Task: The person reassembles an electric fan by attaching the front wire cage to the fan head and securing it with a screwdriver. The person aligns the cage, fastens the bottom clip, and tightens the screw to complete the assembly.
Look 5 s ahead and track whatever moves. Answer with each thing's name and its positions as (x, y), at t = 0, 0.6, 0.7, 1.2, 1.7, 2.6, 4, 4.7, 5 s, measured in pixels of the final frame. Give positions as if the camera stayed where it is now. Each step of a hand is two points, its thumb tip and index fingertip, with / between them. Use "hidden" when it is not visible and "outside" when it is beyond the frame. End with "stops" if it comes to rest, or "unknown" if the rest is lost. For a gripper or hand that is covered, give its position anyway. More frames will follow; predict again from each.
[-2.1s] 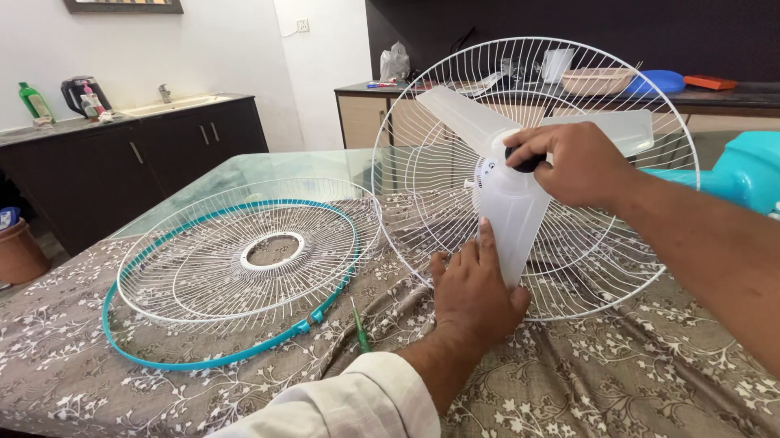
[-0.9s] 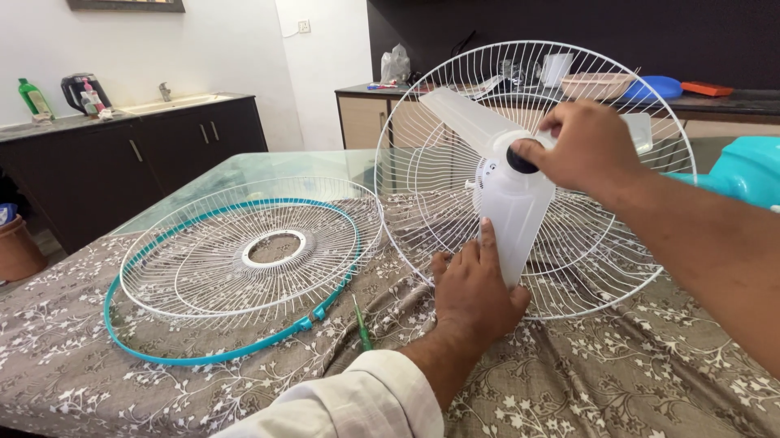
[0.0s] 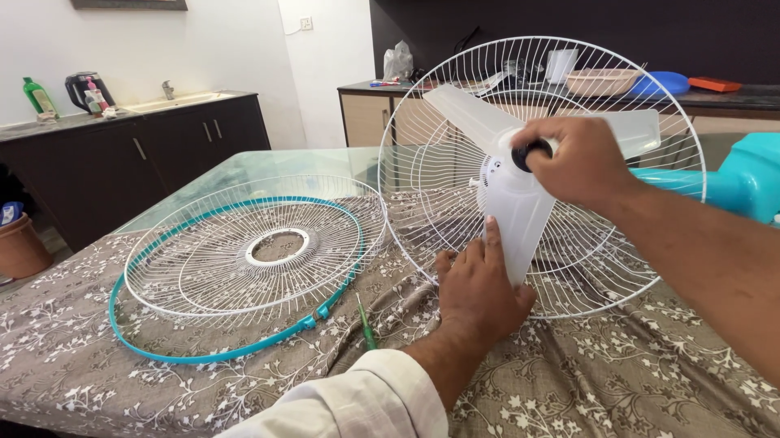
right hand: (537, 155)/(521, 146) (534, 186)/(521, 183) (538, 181)/(529, 180) (518, 159)/(533, 145) (541, 177)/(516, 164) (532, 165)/(525, 146) (518, 161)/(528, 142) (517, 160)/(543, 150) (525, 162)/(530, 143)

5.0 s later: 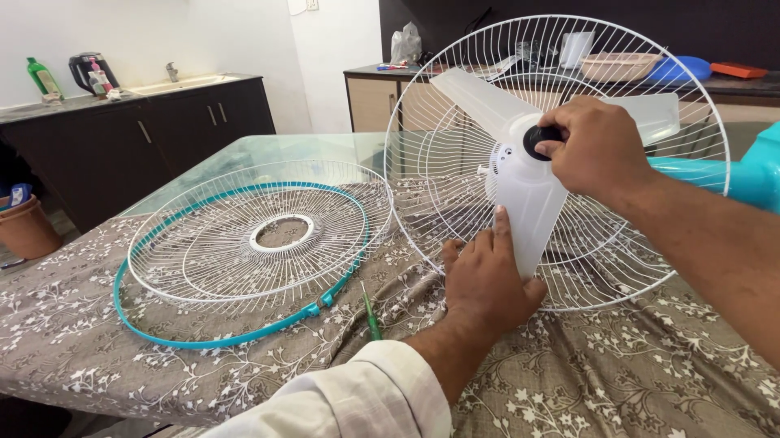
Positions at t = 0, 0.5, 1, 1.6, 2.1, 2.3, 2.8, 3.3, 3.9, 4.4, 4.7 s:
white wire front fan cage: (278, 232) (278, 232) (278, 232) (278, 232) (278, 232) (278, 232) (278, 232) (275, 240) (267, 221) (262, 242) (268, 239)
left hand: (532, 283)/(491, 209) (535, 284)/(492, 211) (537, 284)/(493, 210) (551, 286)/(496, 213) (537, 285)/(494, 210) (548, 278)/(499, 209) (446, 234)/(423, 209) (312, 292)/(320, 282) (290, 261)/(292, 253) (283, 290)/(295, 287) (234, 283)/(209, 272)
right hand: (539, 150)/(545, 130) (521, 148)/(562, 139) (532, 152)/(549, 129) (521, 140)/(565, 132) (533, 154)/(557, 126) (561, 160)/(578, 129) (634, 250)/(650, 254) (598, 289)/(609, 291) (597, 291)/(611, 291) stops

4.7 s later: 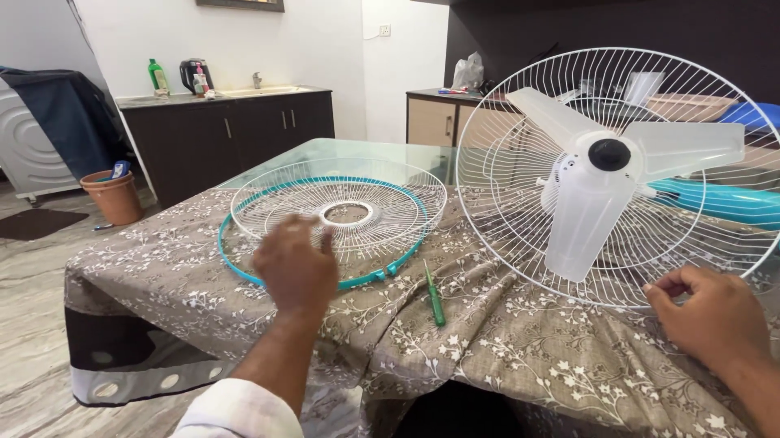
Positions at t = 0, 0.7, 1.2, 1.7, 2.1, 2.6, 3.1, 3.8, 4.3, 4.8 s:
teal plastic rim ring: (323, 232) (321, 221) (332, 209) (390, 173) (386, 181) (331, 98) (284, 58) (617, 121) (635, 143) (612, 166)
left hand: (332, 231)/(312, 221) (248, 248)/(234, 254) (281, 219)/(243, 216) (314, 209)/(292, 185) (301, 189)/(287, 176) (258, 133)/(232, 117) (195, 105)/(161, 88) (461, 174)/(445, 159) (495, 212)/(484, 206) (489, 215)/(480, 212)
right hand: (651, 292)/(664, 295) (654, 289)/(666, 290) (650, 289)/(662, 290) (648, 290)/(659, 290) (650, 289)/(663, 288) (651, 288)/(663, 289) (641, 282)/(662, 275) outside outside (751, 252)/(765, 227)

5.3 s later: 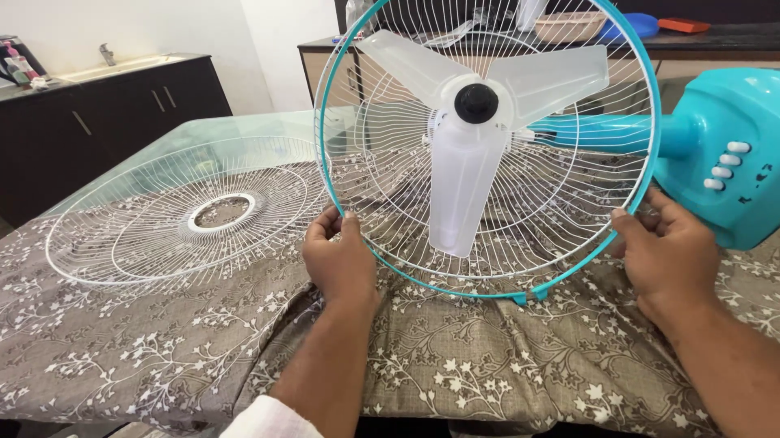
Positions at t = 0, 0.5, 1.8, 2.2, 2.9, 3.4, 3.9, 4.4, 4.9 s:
left hand: (351, 214)/(341, 208) (347, 215)/(339, 210) (311, 142)/(303, 138) (310, 146)/(301, 138) (311, 153)/(303, 146) (310, 151)/(303, 143) (317, 161)/(310, 154) (325, 173)/(335, 186) (348, 209)/(335, 204)
right hand: (615, 211)/(626, 184) (617, 208)/(626, 178) (655, 141)/(648, 131) (661, 145)/(652, 121) (661, 145)/(653, 120) (653, 141)/(647, 119) (639, 145)/(637, 127) (636, 165)/(643, 134) (599, 211)/(628, 174)

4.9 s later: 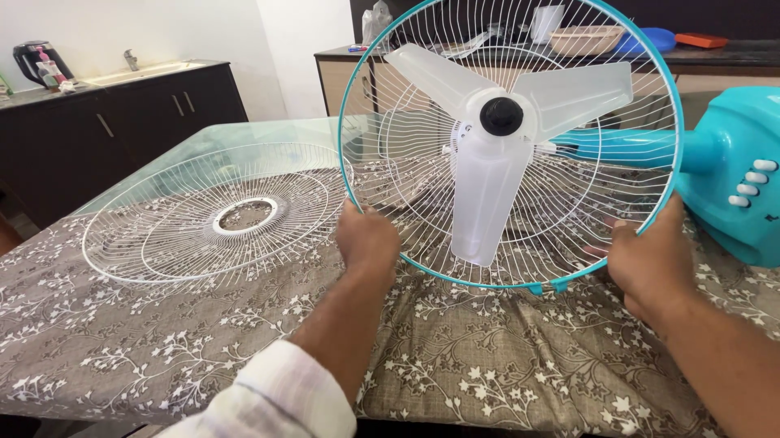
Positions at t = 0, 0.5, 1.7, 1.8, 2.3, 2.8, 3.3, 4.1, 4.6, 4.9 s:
green screwdriver: (355, 319) (355, 319) (355, 319) (355, 319) (355, 319) (355, 319) (347, 319) (333, 320) (544, 239) (743, 199)
left hand: (371, 214)/(358, 209) (465, 266)/(453, 234) (490, 298)/(493, 291) (489, 298)/(492, 293) (486, 300)/(489, 295) (486, 296)/(485, 288) (458, 285)/(448, 268) (358, 283)/(346, 301) (476, 227)/(474, 226) (362, 198)/(321, 181)
right hand: (622, 223)/(652, 187) (611, 229)/(707, 190) (550, 300)/(561, 286) (550, 301)/(561, 286) (546, 301)/(557, 286) (559, 290)/(576, 271) (569, 260)/(585, 254) (505, 325)/(516, 322) (539, 245)/(531, 245) (673, 205)/(697, 210)

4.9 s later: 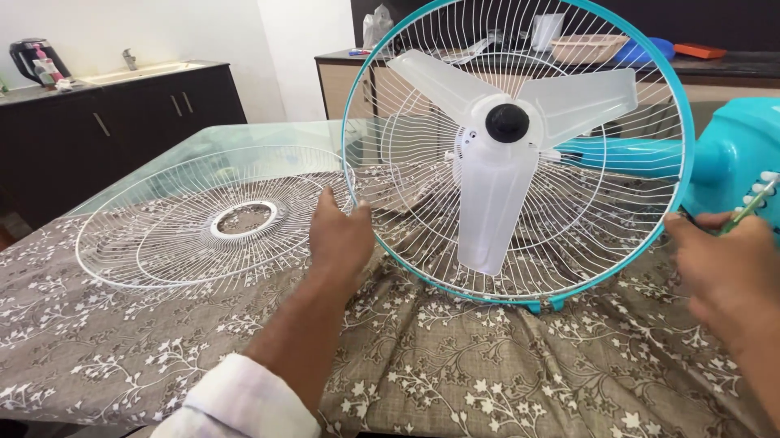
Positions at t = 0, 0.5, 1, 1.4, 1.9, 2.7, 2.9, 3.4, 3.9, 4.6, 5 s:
teal plastic rim ring: (518, 146) (516, 145) (513, 142) (519, 142) (517, 142) (519, 142) (519, 141) (513, 128) (511, 115) (516, 139) (514, 141)
green screwdriver: (743, 212) (746, 204) (742, 181) (746, 191) (741, 197) (747, 196) (749, 184) (749, 99) (727, 64) (735, 92) (731, 96)
left hand: (365, 203)/(323, 186) (363, 209)/(353, 191) (359, 203)/(344, 182) (360, 204)/(345, 181) (361, 205)/(348, 182) (363, 199)/(343, 180) (363, 200)/(340, 181) (347, 132)/(337, 125) (336, 90)/(334, 87) (336, 112)/(335, 112) (338, 122)/(338, 122)
right hand: (674, 216)/(697, 222) (676, 205)/(710, 206) (660, 198)/(706, 188) (674, 202)/(710, 194) (671, 205)/(715, 196) (677, 204)/(718, 195) (677, 192)/(716, 180) (679, 137)/(676, 135) (680, 105)/(699, 90) (686, 113)/(706, 99) (687, 117)/(709, 103)

